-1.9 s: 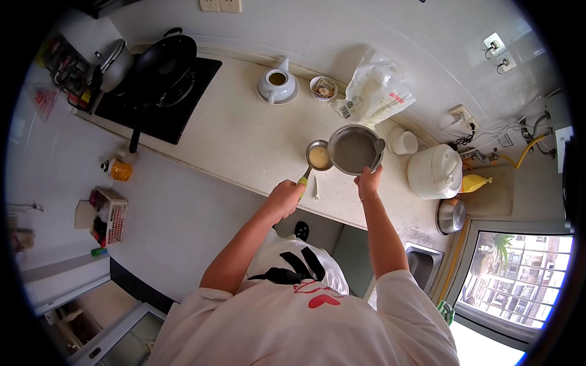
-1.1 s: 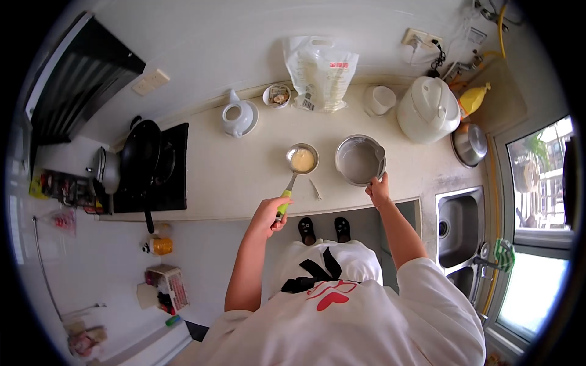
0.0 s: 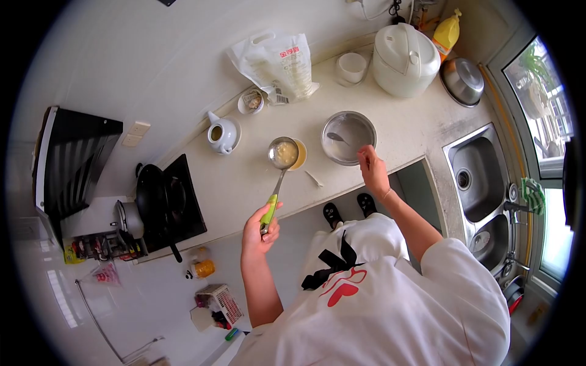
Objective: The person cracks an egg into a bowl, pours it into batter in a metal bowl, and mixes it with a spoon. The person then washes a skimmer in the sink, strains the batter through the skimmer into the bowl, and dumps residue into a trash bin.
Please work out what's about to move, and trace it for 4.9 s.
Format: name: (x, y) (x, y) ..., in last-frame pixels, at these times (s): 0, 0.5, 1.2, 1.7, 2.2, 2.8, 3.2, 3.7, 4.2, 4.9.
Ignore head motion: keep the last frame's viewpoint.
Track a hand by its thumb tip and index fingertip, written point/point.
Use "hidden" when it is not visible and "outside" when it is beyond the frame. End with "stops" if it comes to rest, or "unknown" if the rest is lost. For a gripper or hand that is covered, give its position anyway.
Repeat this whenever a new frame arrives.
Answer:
metal skimmer with green handle: (280, 178) (270, 184) (266, 183) (266, 185) (267, 186) stops
small metal spoon: (343, 141) (286, 151) (288, 158) (285, 157) (282, 152) (284, 156) (284, 162) stops
left hand: (267, 205)/(280, 205) (269, 207)/(282, 208) (270, 207)/(279, 210) (272, 210)/(280, 213) (272, 210)/(281, 214) (271, 211)/(278, 216) (272, 212)/(278, 219) stops
right hand: (360, 156)/(362, 154) (301, 157)/(298, 152) (303, 163)/(299, 159) (298, 164)/(295, 161) (294, 157)/(292, 153) (295, 164)/(295, 162) stops

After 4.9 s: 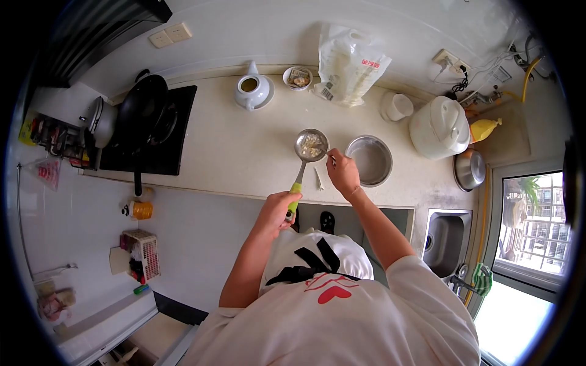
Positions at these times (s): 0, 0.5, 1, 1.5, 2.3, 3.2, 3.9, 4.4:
metal skimmer with green handle: (303, 167) (304, 168) (305, 161) (318, 157) stops
small metal spoon: (322, 152) (323, 154) (327, 141) (341, 143) (344, 148) (354, 144) (340, 152) (340, 148)
left hand: (299, 194)/(298, 205) (299, 194)/(298, 205) (286, 178)/(296, 186) (294, 167)/(305, 177) (292, 176)/(303, 184) (279, 172)/(293, 182) stops
right hand: (330, 159)/(330, 157) (332, 160)/(333, 159) (339, 152)/(339, 150) (351, 156)/(350, 155) (350, 158)/(350, 159) (361, 155)/(360, 155) (343, 163)/(340, 163) (345, 156)/(341, 157)

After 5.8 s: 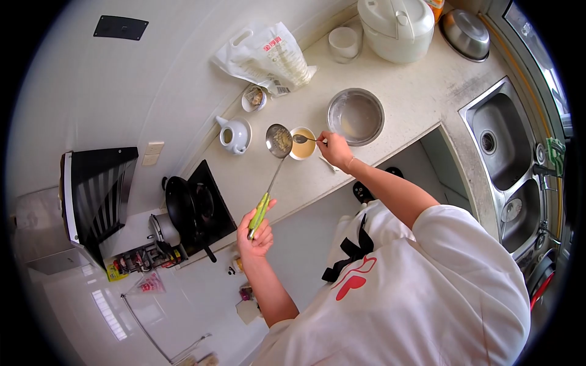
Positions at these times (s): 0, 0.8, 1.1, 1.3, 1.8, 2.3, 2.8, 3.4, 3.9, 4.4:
metal skimmer with green handle: (276, 173) (281, 167) (284, 168) (283, 166) (278, 164) (272, 218) (285, 316) (349, 365) (378, 326) (384, 316)
small metal spoon: (307, 139) (313, 141) (306, 128) (307, 137) (311, 142) (308, 146) (307, 165) hidden hidden hidden
left hand: (252, 210)/(274, 202) (248, 206)/(273, 198) (252, 206)/(276, 199) (253, 203)/(277, 196) (253, 206)/(275, 196) (273, 263)/(287, 248) (304, 336)/(308, 324) (356, 362)/(357, 359) (381, 320)/(386, 320) (386, 306)/(389, 307)
right hand: (320, 143)/(321, 142) (326, 144)/(326, 147) (320, 135)/(319, 138) (321, 143)/(320, 145) (323, 143)/(325, 147) (320, 150)/(322, 148) (321, 170)/(313, 151) (318, 327)/(302, 329) (338, 283)/(327, 286) (334, 275)/(322, 276)

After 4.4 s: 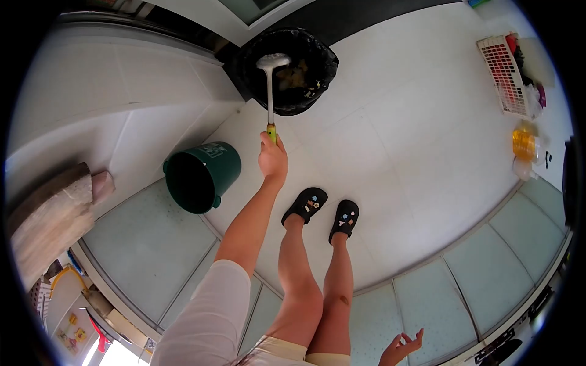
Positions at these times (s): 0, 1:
metal skimmer with green handle: (270, 96) (279, 110)
right hand: (401, 335)/(422, 330) (386, 338)/(408, 334)

